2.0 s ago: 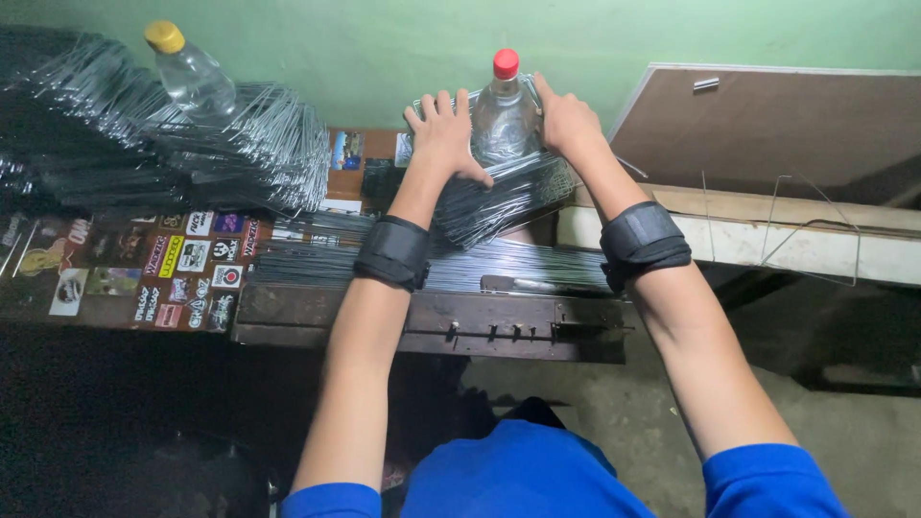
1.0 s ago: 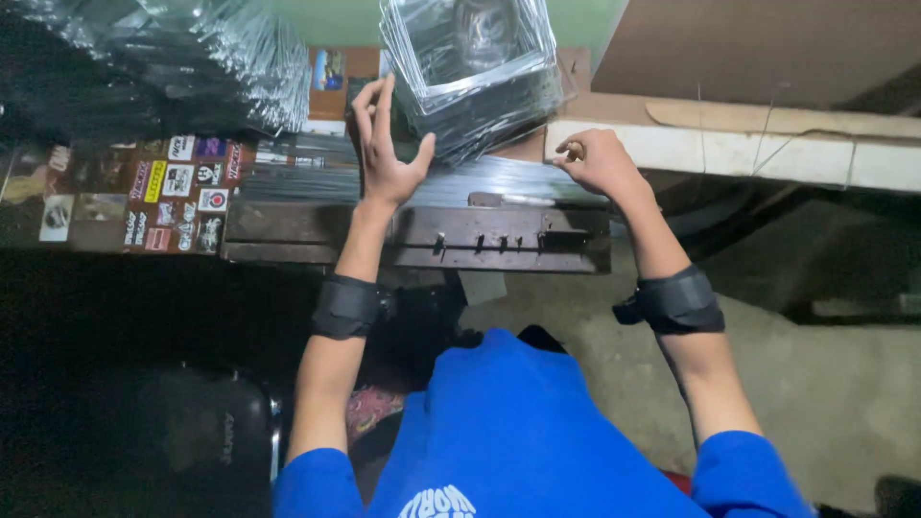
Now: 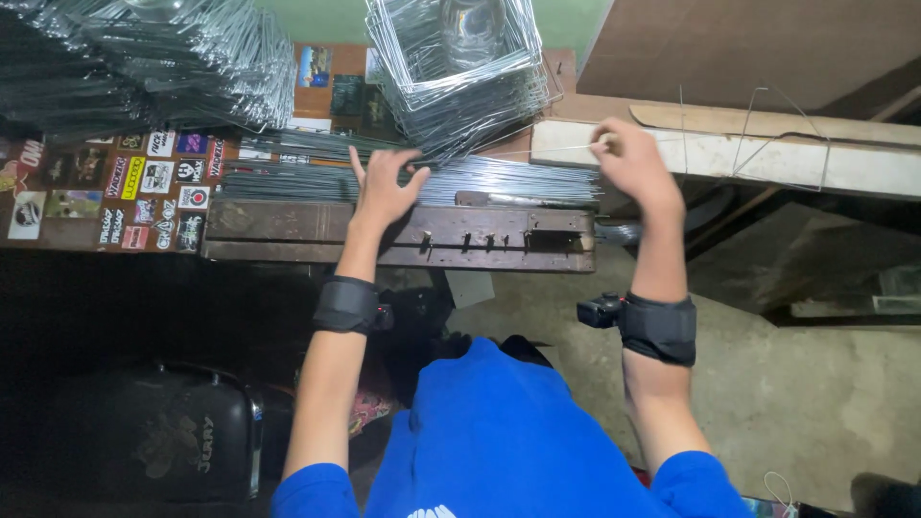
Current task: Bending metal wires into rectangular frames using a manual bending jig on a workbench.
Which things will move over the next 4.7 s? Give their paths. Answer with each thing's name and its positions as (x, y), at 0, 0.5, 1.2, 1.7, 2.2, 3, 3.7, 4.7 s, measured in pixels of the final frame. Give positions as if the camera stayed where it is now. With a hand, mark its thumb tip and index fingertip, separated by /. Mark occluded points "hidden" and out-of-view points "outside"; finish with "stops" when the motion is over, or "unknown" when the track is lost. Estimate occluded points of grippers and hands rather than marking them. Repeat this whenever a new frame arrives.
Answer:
thin metal wire: (573, 147) (658, 207) (737, 230) (708, 240) (664, 243) (644, 243) stops
wooden-handled bending tool: (606, 142) (652, 212) (704, 231) (669, 242) (660, 246) (699, 253) (649, 186) (637, 194)
left hand: (427, 172)/(419, 156) (511, 206)/(507, 206) (513, 228)/(499, 233) (518, 235)/(489, 228) (513, 246)/(480, 233) (497, 233)/(482, 230) stops
right hand: (594, 148)/(595, 139) (617, 205)/(620, 207) (664, 229)/(672, 231) (642, 239)/(656, 239) (634, 241)/(647, 238) (661, 241)/(667, 220) (652, 116)/(650, 137) (665, 143)/(661, 151)

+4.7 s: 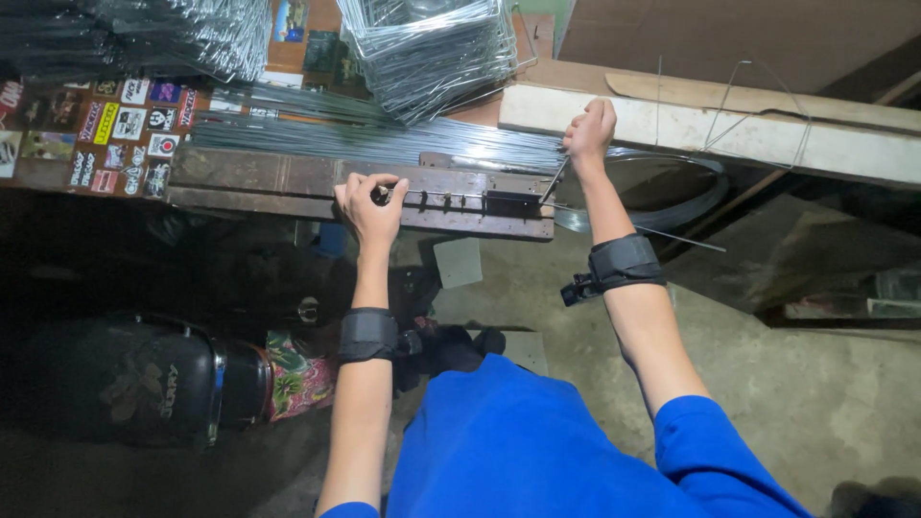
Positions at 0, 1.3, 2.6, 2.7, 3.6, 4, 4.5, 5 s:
thin metal wire: (555, 206) (533, 214) (531, 215) (529, 219) (523, 227) (526, 222) (530, 222) (508, 184)
wooden-handled bending tool: (567, 155) (589, 195) (588, 216) (585, 221) (581, 234) (579, 275) (557, 299) (570, 208)
left hand: (407, 184)/(396, 182) (393, 184)/(384, 186) (395, 180)/(385, 185) (395, 183)/(383, 186) (392, 184)/(382, 188) (390, 180)/(380, 186) (403, 184)/(387, 186) (438, 191)/(429, 165)
right hand: (594, 102)/(590, 111) (633, 178)/(631, 179) (631, 218)/(626, 218) (628, 224)/(624, 225) (623, 236)/(618, 237) (618, 230)/(620, 237) (526, 255)/(521, 249) (554, 194)/(552, 181)

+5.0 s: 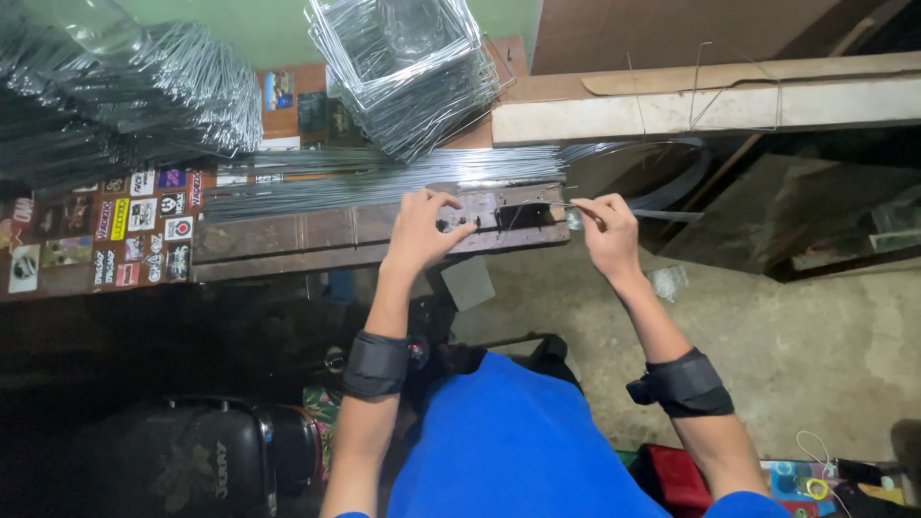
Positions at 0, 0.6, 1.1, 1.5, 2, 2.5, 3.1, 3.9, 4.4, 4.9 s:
thin metal wire: (535, 210) (508, 207) (500, 210) (496, 221) (498, 229) stops
wooden-handled bending tool: (599, 222) (556, 209) (556, 211) (557, 220) (559, 224) (567, 217) (573, 157) (565, 155) (573, 172) (588, 175)
left hand: (470, 229)/(456, 206) (482, 233)/(481, 205) (484, 237)/(479, 215) (475, 229)/(484, 220) (476, 233)/(484, 222) (475, 236)/(485, 225) (477, 235)/(486, 224) (483, 217)/(491, 221) (483, 234)/(487, 221) (482, 241)/(483, 225)
right hand: (580, 210)/(576, 199) (544, 219)/(532, 202) (539, 205)/(545, 200) (540, 215)/(550, 206) (546, 224)/(555, 209) (559, 218)/(560, 204) (551, 94)/(559, 111) (564, 103)/(552, 101) (588, 114)/(579, 99) (602, 150)/(614, 123)

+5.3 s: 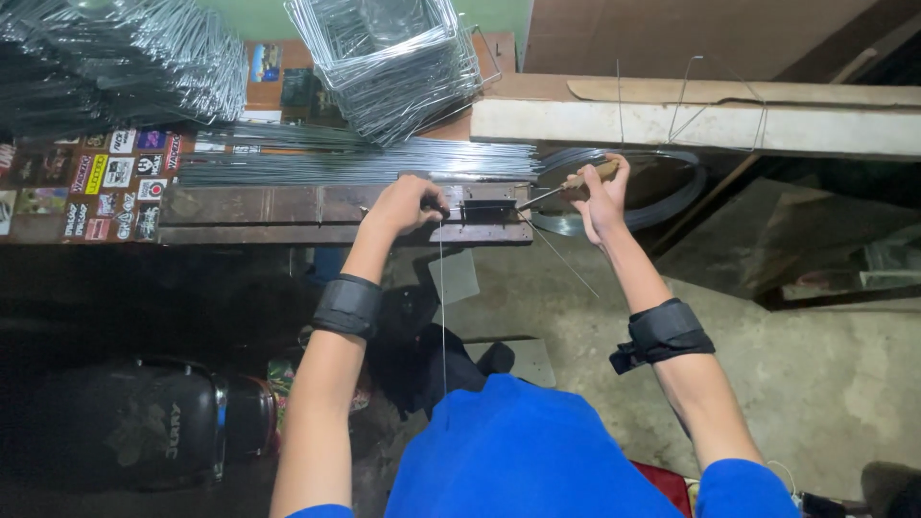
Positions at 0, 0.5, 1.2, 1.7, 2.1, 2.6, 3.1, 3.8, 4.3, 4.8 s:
wooden-handled bending tool: (573, 183) (563, 173) (563, 175) (566, 173) (564, 183) (568, 201) (564, 233) (569, 256) (533, 300) (500, 214)
left hand: (441, 220)/(445, 205) (436, 224)/(442, 206) (432, 219)/(435, 201) (427, 223)/(432, 206) (428, 223)/(432, 206) (428, 219)/(430, 201) (427, 222)/(431, 204) (428, 222)/(432, 206) (429, 223)/(433, 204) (411, 199)/(416, 180)
right hand: (588, 168)/(603, 154) (576, 155)/(587, 138) (575, 155)/(594, 135) (577, 149)/(595, 128) (578, 164)/(597, 147) (584, 189)/(602, 183) (584, 229)/(602, 234) (589, 220)/(608, 214) (495, 272)/(498, 273) (497, 212)/(484, 201)

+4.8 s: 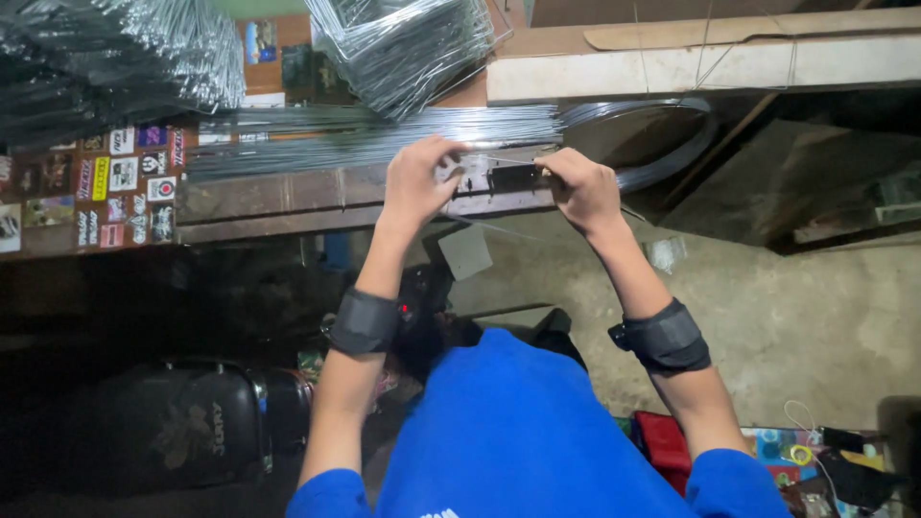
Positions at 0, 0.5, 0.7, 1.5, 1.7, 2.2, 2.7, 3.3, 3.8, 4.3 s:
thin metal wire: (504, 161) (482, 176) (485, 171) (485, 185) stops
wooden-handled bending tool: (553, 178) (562, 185) (565, 173) (596, 120) (568, 107) (552, 119) (561, 125) (570, 131) (592, 149) (598, 167)
left hand: (461, 172)/(466, 151) (440, 200)/(433, 178) (441, 196)/(433, 181) (434, 195)/(437, 187) (434, 196)/(436, 185) (431, 203)/(438, 186) (425, 207)/(431, 190) stops
right hand: (548, 177)/(537, 166) (561, 184)/(548, 161) (568, 171)/(557, 157) (601, 68)/(587, 80) (575, 48)/(567, 70) (567, 51)/(551, 60) (578, 69)/(568, 73) (586, 77)/(583, 77) (622, 105)/(622, 110) (634, 135)/(637, 143)

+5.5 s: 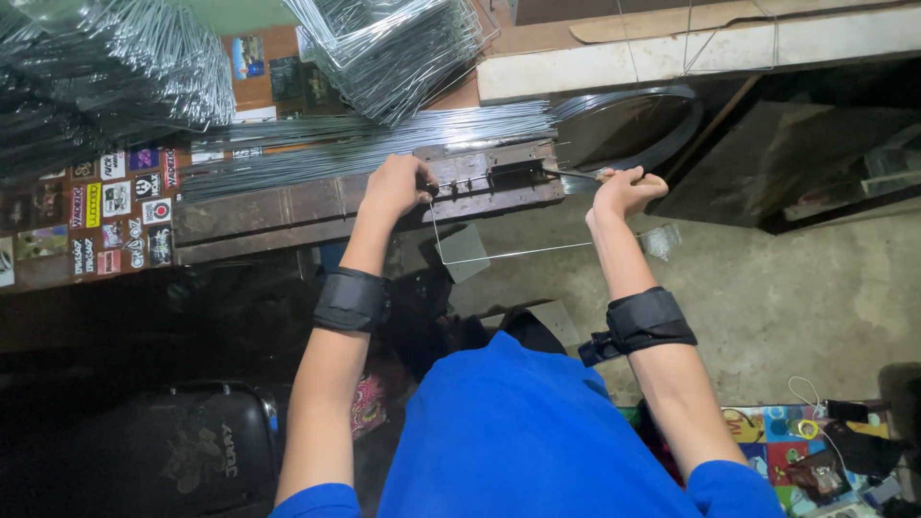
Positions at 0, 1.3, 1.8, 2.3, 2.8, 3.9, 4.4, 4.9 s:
thin metal wire: (482, 178) (504, 179) (489, 162) (492, 170) (484, 174) (485, 182) stops
wooden-handled bending tool: (597, 177) (623, 173) (576, 151) (580, 157) (578, 87) (568, 117) (592, 132) (593, 128)
left hand: (428, 200)/(431, 182) (433, 211)/(439, 185) (416, 178)/(419, 161) (435, 193)/(435, 179) (427, 190)/(435, 178) (433, 201)/(440, 184) stops
right hand: (639, 166)/(640, 174) (598, 171)/(596, 161) (565, 153)/(558, 140) (574, 157)/(564, 146) (583, 30)/(570, 72) (590, 58)/(578, 80) (626, 86)/(615, 95) (629, 80)/(620, 91)

